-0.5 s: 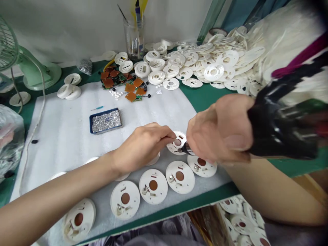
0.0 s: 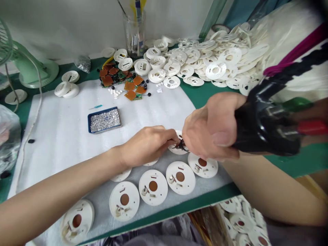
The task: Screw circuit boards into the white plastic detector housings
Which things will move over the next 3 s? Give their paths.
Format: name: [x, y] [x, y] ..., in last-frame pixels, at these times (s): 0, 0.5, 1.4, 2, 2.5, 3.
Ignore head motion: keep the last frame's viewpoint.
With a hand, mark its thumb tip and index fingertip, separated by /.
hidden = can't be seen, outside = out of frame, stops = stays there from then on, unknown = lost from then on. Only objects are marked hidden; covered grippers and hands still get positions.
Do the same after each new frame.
hanging electric screwdriver: hidden [278, 103] outside outside hidden hidden
white housing with brown center: [77, 221] [77, 221] [86, 245] outside outside [237, 204]
white housing with brown center: [203, 164] [203, 164] [189, 163] [160, 172] outside [278, 204]
left hand: [172, 141]/[175, 147] [148, 131]/[152, 131] [101, 234]/[98, 217] unknown

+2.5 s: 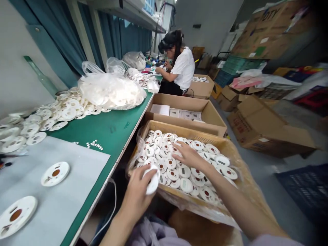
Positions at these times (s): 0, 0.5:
white housing with brown center: [151, 180] [146, 165]
white housing with brown center: [179, 149] [164, 144]
left hand: [149, 186]/[153, 171] [155, 174]/[154, 162]
right hand: [173, 157]/[173, 149] [157, 147]/[160, 141]

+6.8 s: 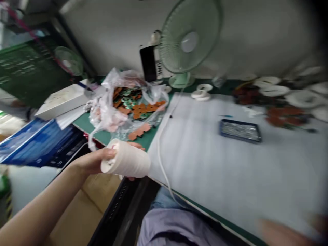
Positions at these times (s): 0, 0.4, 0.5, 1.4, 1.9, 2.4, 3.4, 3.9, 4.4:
white housing with purple strip: [126, 159] [307, 186] [317, 192] [289, 186] [285, 189] outside outside outside outside
white housing with purple strip: hidden hidden hidden hidden hidden [246, 166] [226, 157] [212, 153] [194, 151]
left hand: [118, 153]/[137, 156] outside/[293, 194] outside/[298, 199] [271, 213]/[246, 154] [265, 207]/[252, 153] [252, 186]/[260, 145] [239, 174]/[240, 133] [223, 166]/[221, 132] [205, 162]/[193, 127]

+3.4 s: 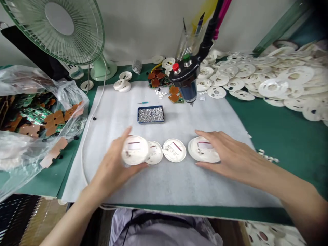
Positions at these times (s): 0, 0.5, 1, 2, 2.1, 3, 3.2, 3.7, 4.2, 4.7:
white housing with purple strip: [204, 150] [219, 148] [229, 151] [225, 186] [223, 186] [219, 185] stops
white housing with purple strip: [135, 150] [126, 149] [107, 156] [146, 181] [135, 181] [118, 178] [117, 177] [119, 178] stops
left hand: [143, 161]/[131, 127] [135, 158]/[122, 129] [117, 164]/[95, 135] [158, 194]/[144, 160] [143, 193]/[127, 162] [121, 191]/[105, 163] [115, 188]/[103, 163] [160, 161]/[156, 137] [132, 164]/[130, 142] [105, 163]/[108, 153]
right hand: [200, 162]/[197, 131] [211, 160]/[210, 128] [223, 162]/[224, 130] [221, 195]/[225, 164] [222, 199]/[224, 166] [175, 189]/[173, 190] [175, 191]/[177, 184] [176, 166]/[177, 146] [176, 159]/[165, 146] [155, 150]/[147, 146]

